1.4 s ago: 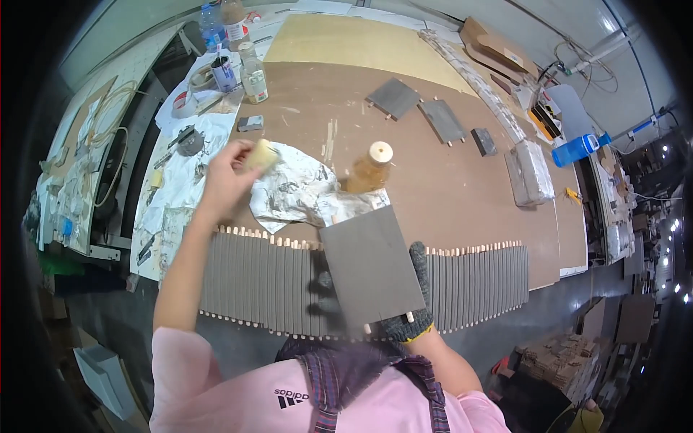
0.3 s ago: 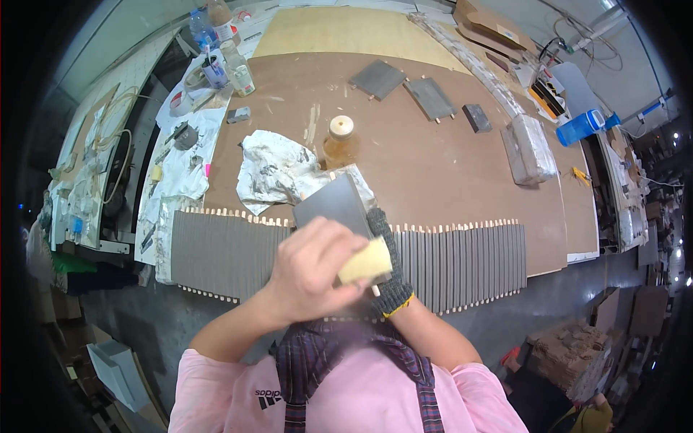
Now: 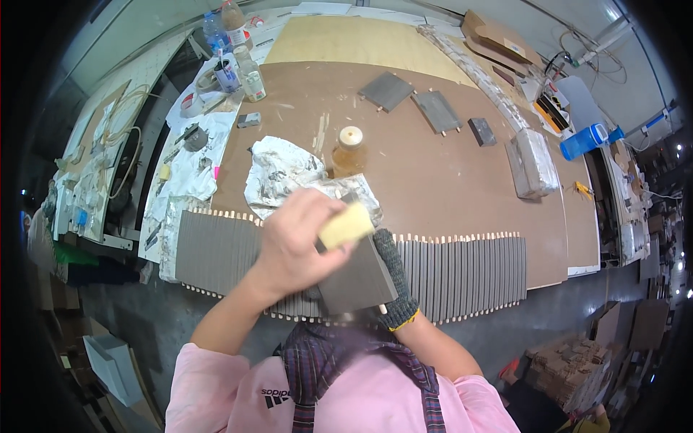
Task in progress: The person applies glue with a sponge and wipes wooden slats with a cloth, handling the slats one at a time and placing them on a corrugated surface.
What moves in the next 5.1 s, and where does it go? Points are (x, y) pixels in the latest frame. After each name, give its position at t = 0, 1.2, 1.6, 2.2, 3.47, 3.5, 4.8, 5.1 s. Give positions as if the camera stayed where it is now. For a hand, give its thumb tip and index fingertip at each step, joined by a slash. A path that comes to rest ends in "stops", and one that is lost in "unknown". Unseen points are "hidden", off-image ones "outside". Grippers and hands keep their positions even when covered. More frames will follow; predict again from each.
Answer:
gray wooden slat with dowels: (357, 278) (383, 256) (382, 268) (391, 275) (401, 266) (399, 266) (411, 258) (404, 268)
yellow sponge: (345, 226) (282, 203) (329, 222) (362, 234) (232, 171) (233, 172) (231, 186) (231, 186)
stained white cloth: (287, 173) (287, 173) (287, 173) (287, 173) (287, 173) (287, 173) (355, 178) (332, 197)
left hand: (342, 231)/(338, 201) (267, 207)/(278, 190) (334, 238)/(316, 213) (376, 245)/(353, 221) (226, 171)/(229, 171) (225, 172)/(228, 173) (352, 193)/(348, 166) (404, 247)/(404, 202)
right hand: (338, 256)/(334, 228) (431, 244)/(368, 221) (422, 255)/(363, 233) (416, 252)/(360, 226) (456, 272)/(398, 238) (456, 273)/(399, 238) (435, 258)/(408, 228) (444, 256)/(403, 226)

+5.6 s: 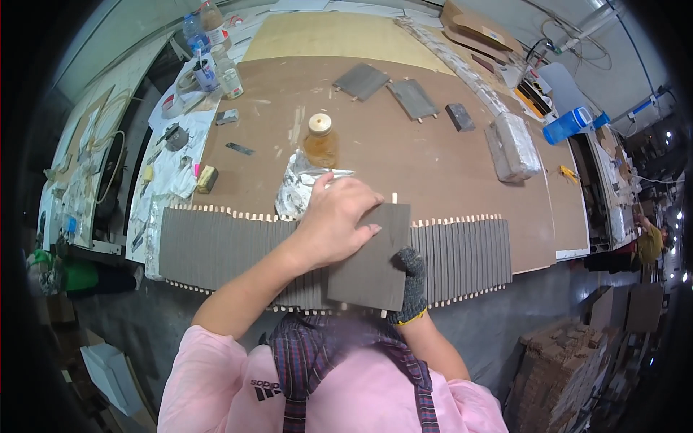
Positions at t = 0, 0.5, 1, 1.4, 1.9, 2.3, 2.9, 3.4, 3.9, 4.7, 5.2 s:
gray wooden slat with dowels: (372, 261) (397, 255) (379, 250) (354, 259) (368, 194) (375, 238) (387, 226) (398, 216) (396, 219) (378, 250) (373, 248)
yellow sponge: (207, 179) (208, 180) (249, 154) (346, 186) (408, 228) (355, 183) (342, 203) (366, 246) (377, 264) (321, 222) (344, 239)
left hand: (379, 240)/(380, 202) (210, 169)/(203, 166) (249, 170)/(241, 157) (341, 211)/(327, 175) (396, 246)/(393, 211) (354, 201)/(337, 175) (330, 221)/(322, 193) (347, 261)/(366, 239) (337, 261)/(358, 244) (299, 215)/(321, 216) (329, 232)/(349, 219)
right hand: (406, 254)/(371, 220) (426, 272)/(376, 225) (401, 271)/(375, 220) (372, 261)/(363, 222) (376, 246)/(375, 223) (364, 264)/(372, 233) (406, 233)/(402, 197) (415, 224)/(409, 189) (415, 228)/(410, 193) (397, 244)/(397, 215) (359, 245)/(349, 214)

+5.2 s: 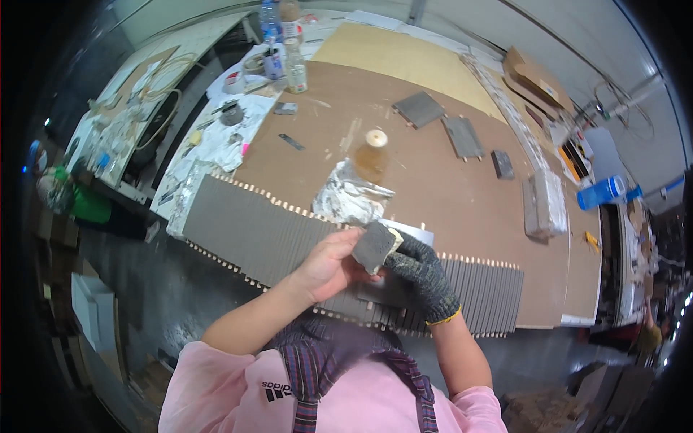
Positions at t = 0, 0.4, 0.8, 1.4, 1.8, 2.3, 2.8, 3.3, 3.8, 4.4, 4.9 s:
yellow sponge: (376, 248) (331, 198) (234, 140) (244, 127) (250, 126) (250, 118) (251, 117) (250, 118) stops
thin metal blade: (225, 108) (225, 108) (238, 112) (239, 109) (237, 113) (235, 117) (239, 113) (239, 114) (222, 114) (233, 110) (240, 112)
left hand: (360, 240)/(381, 234) (257, 170)/(261, 173) (228, 111)/(225, 119) (231, 110)/(231, 110) (227, 113)/(227, 115) (227, 119)/(228, 121) (227, 119)/(228, 121) (229, 120)/(228, 124) (222, 122)/(219, 122) (229, 122)/(226, 124) (234, 121)/(232, 124)
right hand: (385, 259)/(382, 229) (339, 197)/(327, 181) (237, 138)/(238, 134) (247, 125)/(242, 129) (256, 122)/(248, 125) (258, 113)/(249, 118) (259, 112)/(251, 116) (258, 112)/(250, 117) stops

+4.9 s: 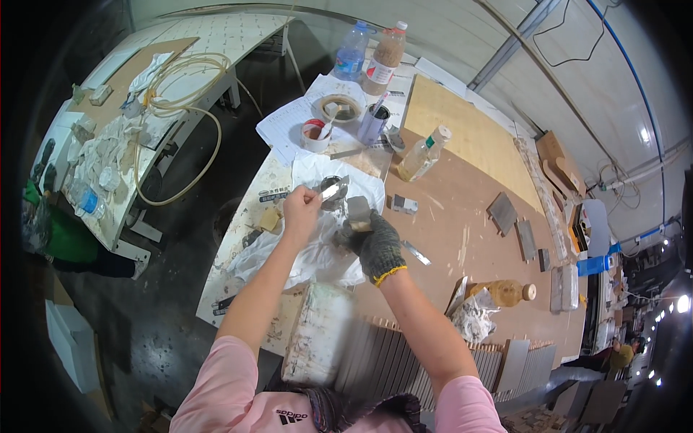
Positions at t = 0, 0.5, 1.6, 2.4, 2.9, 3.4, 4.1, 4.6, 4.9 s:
gray wooden slat with dowels: (513, 365) (513, 365) (503, 362) (531, 376) (520, 361) (516, 379) (512, 389) (524, 362) (519, 356)
yellow sponge: (358, 214) (359, 227) (493, 367) (532, 391) (539, 396) (541, 392) (523, 364) (523, 392) (526, 391)
left hand: (319, 198)/(316, 200) (342, 232)/(347, 219) (495, 369)/(493, 356) (529, 398)/(535, 383) (534, 399)/(546, 390) (537, 395)/(548, 386) (520, 367)/(528, 358) (513, 400)/(530, 384) (513, 400)/(530, 386)
right hand: (373, 211)/(357, 213) (374, 226)/(353, 221) (515, 350)/(518, 333) (518, 396)/(522, 379) (505, 395)/(508, 376) (502, 397)/(504, 378) (517, 396)/(514, 384) (531, 358)/(522, 350) (524, 352)/(519, 348)

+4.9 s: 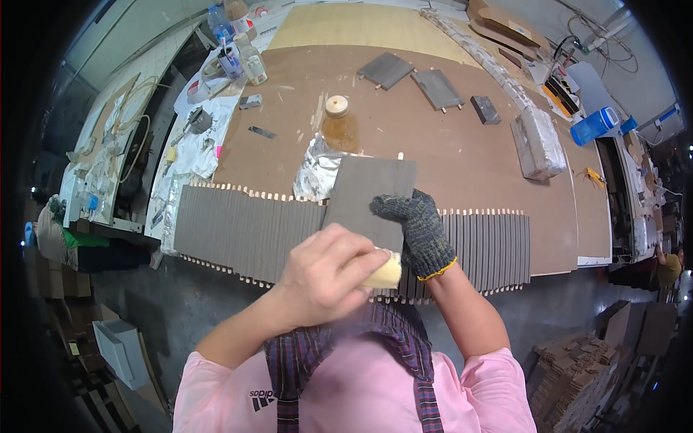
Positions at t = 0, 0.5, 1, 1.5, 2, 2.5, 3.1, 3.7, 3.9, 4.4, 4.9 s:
gray wooden slat with dowels: (366, 206) (381, 208) (389, 206) (399, 212) (384, 223) (409, 224) (414, 251) (416, 210) (404, 261) (442, 224) (430, 221)
yellow sponge: (381, 270) (335, 249) (348, 252) (332, 241) (325, 231) (374, 239) (385, 226) (417, 254) (380, 195) (406, 263) (422, 282)
left hand: (357, 285)/(377, 256) (327, 260)/(341, 229) (340, 265)/(358, 232) (312, 259)/(325, 230) (309, 235)/(333, 208) (362, 242)/(381, 219) (387, 249)/(388, 212) (418, 259)/(415, 217) (386, 207)/(374, 173) (391, 278)/(407, 243) (391, 292)/(419, 271)
right hand: (384, 203)/(374, 197) (396, 200)/(388, 195) (403, 201)/(396, 192) (421, 206)/(408, 198) (400, 229)/(396, 206) (418, 215)/(393, 202) (454, 226)/(392, 206) (404, 248)/(381, 214) (417, 251)/(386, 216) (489, 218)/(441, 181) (476, 212)/(431, 183)

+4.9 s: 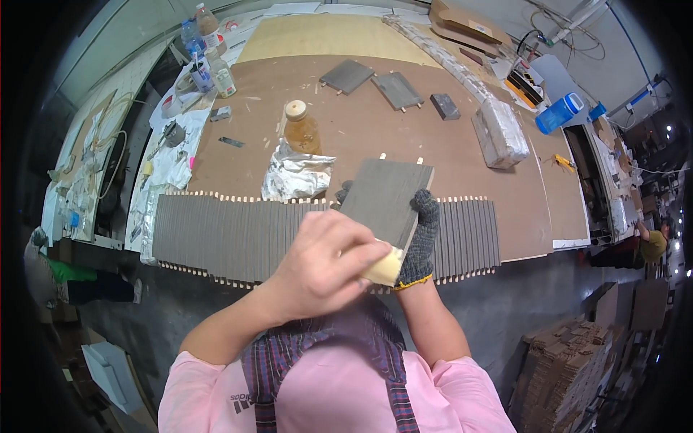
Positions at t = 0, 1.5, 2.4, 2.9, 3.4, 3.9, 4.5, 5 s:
gray wooden slat with dowels: (384, 206) (424, 227) (419, 245) (402, 252) (408, 249) (481, 242) (520, 206) (536, 215)
yellow sponge: (382, 264) (292, 216) (296, 226) stops
stained white cloth: (296, 173) (296, 173) (305, 175) (412, 185) (382, 179) (396, 163) (500, 210) (444, 181)
left hand: (353, 276)/(375, 251) (285, 222)/(295, 194) (283, 191)/(287, 176) (370, 219)/(378, 206) (419, 191)/(419, 184) (388, 148)/(391, 135) (506, 244)/(521, 233) (437, 161)/(451, 150)
right hand: (427, 192)/(383, 170) (479, 224)/(423, 178) (479, 253)/(428, 197) (419, 192)/(422, 159) (457, 233)/(421, 193) (528, 247)/(475, 194) (547, 208)/(517, 177) (569, 219)/(528, 180)

